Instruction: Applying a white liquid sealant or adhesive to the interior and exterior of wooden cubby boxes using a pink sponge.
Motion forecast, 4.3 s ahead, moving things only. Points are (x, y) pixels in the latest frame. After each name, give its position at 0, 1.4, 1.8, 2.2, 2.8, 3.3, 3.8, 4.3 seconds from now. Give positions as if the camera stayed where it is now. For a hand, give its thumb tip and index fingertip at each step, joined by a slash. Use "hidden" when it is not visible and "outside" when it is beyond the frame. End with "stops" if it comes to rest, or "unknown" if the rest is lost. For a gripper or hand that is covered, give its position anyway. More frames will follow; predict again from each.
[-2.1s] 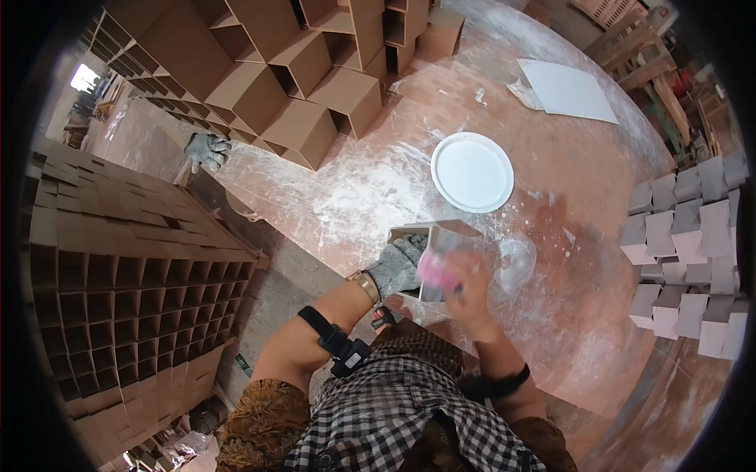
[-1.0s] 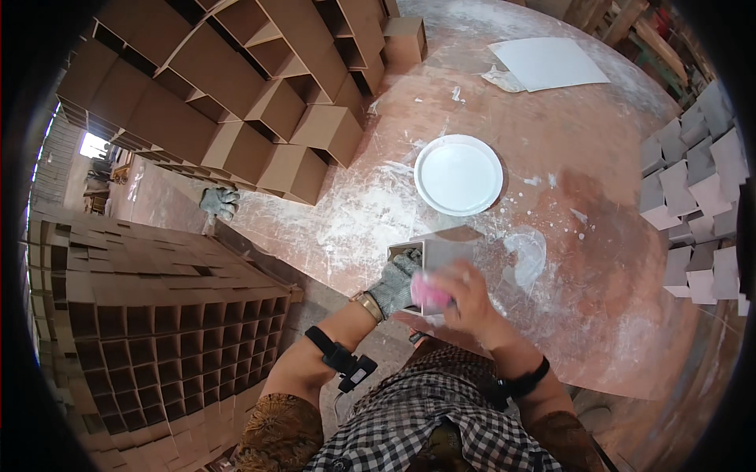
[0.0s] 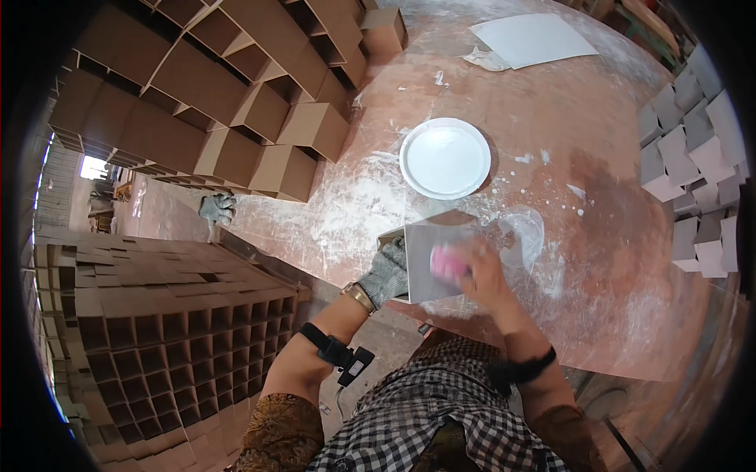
pink sponge applicator: (448, 262) (417, 298) (411, 298) (442, 209) (469, 285) (417, 278) (506, 315) (469, 248)
left hand: (426, 270)/(429, 248) (433, 249)/(436, 236) (428, 260)/(432, 243) (424, 264)/(427, 239) (421, 261)/(422, 241) (427, 256)/(430, 241) (415, 256)/(421, 240) (406, 278)/(408, 256)
right hand: (449, 262)/(450, 245) (418, 301)/(413, 287) (413, 300)/(408, 284) (444, 216)/(448, 197) (466, 288)/(467, 274) (418, 284)/(420, 265) (513, 303)/(514, 289) (474, 232)/(488, 223)

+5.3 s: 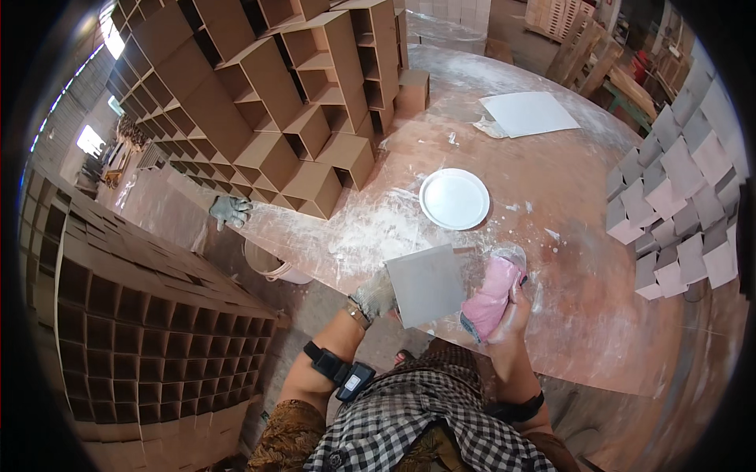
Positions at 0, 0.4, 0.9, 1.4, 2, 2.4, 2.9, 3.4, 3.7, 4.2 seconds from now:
pink sponge applicator: (491, 295) (470, 300) (485, 297) (472, 280) (445, 296) (507, 313) (468, 289) (416, 323) (520, 312) (507, 334)
white-coated wooden box: (424, 286) (419, 287) (416, 276) (402, 280) (398, 281) (399, 271) (412, 285) (407, 279) (402, 282) (432, 307)
left hand: (412, 294)/(423, 273) (406, 278)/(406, 276) (414, 281)/(414, 268) (410, 297)/(418, 265) (422, 297)/(420, 276) (403, 294)/(412, 266) (422, 310)/(436, 287) (440, 295)/(442, 293) (420, 301)/(428, 284) (440, 326)/(448, 314)
right hand: (518, 274)/(501, 265) (487, 276)/(472, 271) (502, 278)/(487, 272) (480, 257)/(474, 251) (463, 276)/(453, 273) (530, 296)/(517, 286) (475, 273)/(473, 268) (431, 303)/(421, 294) (542, 299)/(528, 289) (529, 322)/(515, 314)

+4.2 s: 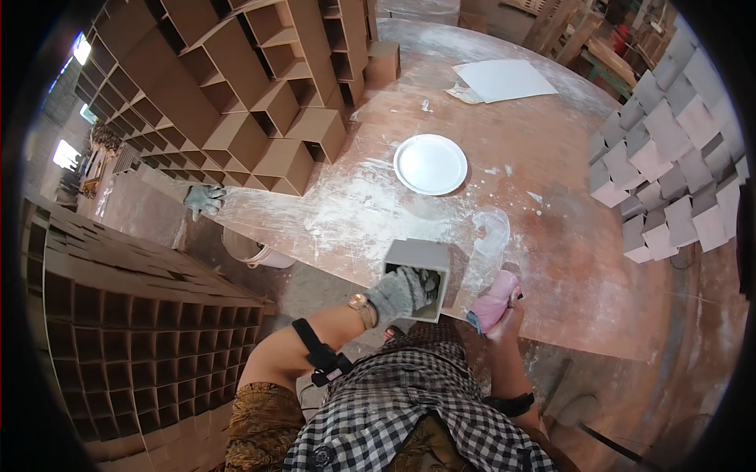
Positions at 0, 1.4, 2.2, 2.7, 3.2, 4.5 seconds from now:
pink sponge applicator: (495, 301) (478, 258) (505, 298) (506, 307) (534, 342) (580, 342)
white-coated wooden box: (415, 277) (430, 277) (427, 266) (412, 255) (433, 260) (592, 198)
left hand: (425, 296)/(432, 283) (430, 294)/(433, 282) (435, 278)/(437, 273) (406, 269)/(415, 256) (427, 246)/(415, 245) (623, 164)/(616, 168)
right hand: (516, 287)/(501, 279) (481, 245)/(477, 235) (522, 277)/(517, 268) (522, 282)/(515, 276) (556, 326)/(548, 322) (600, 332)/(596, 327)

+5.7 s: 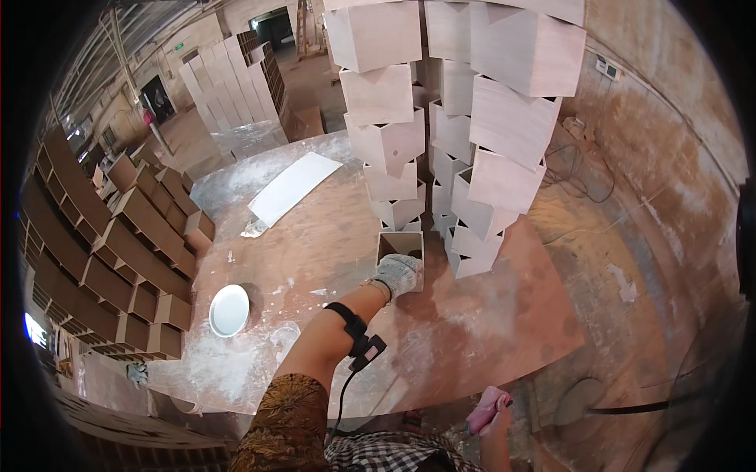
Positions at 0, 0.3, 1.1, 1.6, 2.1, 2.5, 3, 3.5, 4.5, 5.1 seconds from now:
pink sponge applicator: (487, 409) (493, 417) (489, 419) (469, 389) (361, 379) (298, 371) (325, 398) (419, 363) (442, 319) (384, 354)
left hand: (419, 275)/(414, 272) (426, 274)/(422, 273) (428, 273)/(424, 267) (356, 377)/(358, 361) (222, 389)/(216, 385) (161, 353)/(158, 349) (177, 324)/(176, 319) (251, 349)/(250, 336) (399, 285)/(404, 269) (272, 363)/(273, 353)
right hand: (503, 396)/(497, 393) (511, 404)/(503, 401) (506, 405)/(498, 403) (486, 369)/(474, 366) (370, 359)/(358, 358) (300, 350)/(293, 349) (328, 377)/(328, 372) (426, 345)/(429, 340) (441, 308)/(443, 305) (392, 334)/(391, 335)

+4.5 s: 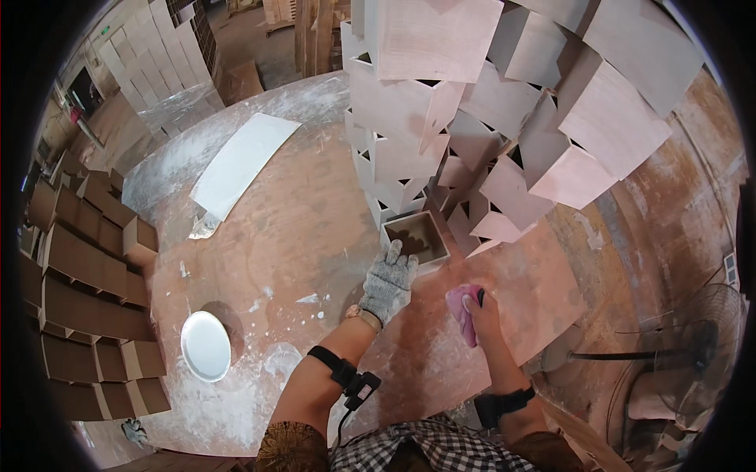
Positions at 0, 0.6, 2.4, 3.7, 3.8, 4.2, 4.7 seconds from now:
pink sponge applicator: (464, 310) (408, 360) (310, 394) (323, 410) (316, 405) (288, 400) (275, 400)
brown wooden box: (143, 360) (143, 360) (143, 360) (134, 395) (160, 411) (224, 420) (222, 414)
left hand: (410, 278)/(412, 258) (280, 399)/(276, 385) (176, 430)/(182, 426) (139, 412)/(137, 400) (154, 423)/(153, 410) (200, 428)/(206, 416) (199, 433)/(205, 421)
right hand: (462, 299)/(461, 293) (415, 338)/(412, 338) (300, 373)/(300, 372) (318, 389)/(312, 387) (309, 382)/(303, 378) (278, 379)/(275, 375) (262, 385)/(259, 381)

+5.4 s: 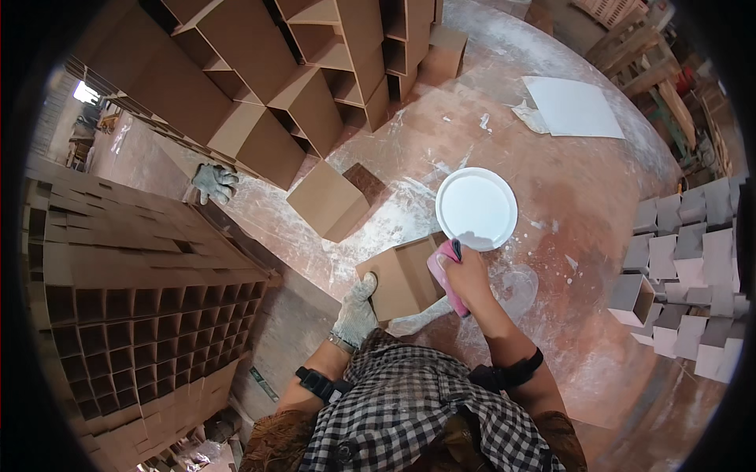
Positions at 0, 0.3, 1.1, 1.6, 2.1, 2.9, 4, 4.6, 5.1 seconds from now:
pink sponge applicator: (446, 271) (425, 257) (494, 250) (507, 237) (507, 245) (443, 276) (446, 261) (445, 267) (426, 261)
brown wooden box: (402, 280) (394, 281) (405, 280) (405, 280) (421, 276) stops
left hand: (369, 274)/(386, 267) (367, 274)/(383, 265) (365, 274)/(379, 268) (367, 274)/(381, 267) (385, 268)/(398, 260) (385, 267)/(401, 260) (388, 265)/(401, 257) stops
right hand: (441, 256)/(451, 255) (423, 241)/(431, 242) (490, 239)/(496, 234) (504, 224)/(511, 221) (505, 230)/(512, 226) (444, 268)/(448, 258) (444, 241)/(451, 241) (456, 268)/(452, 252) (436, 270)/(425, 250)

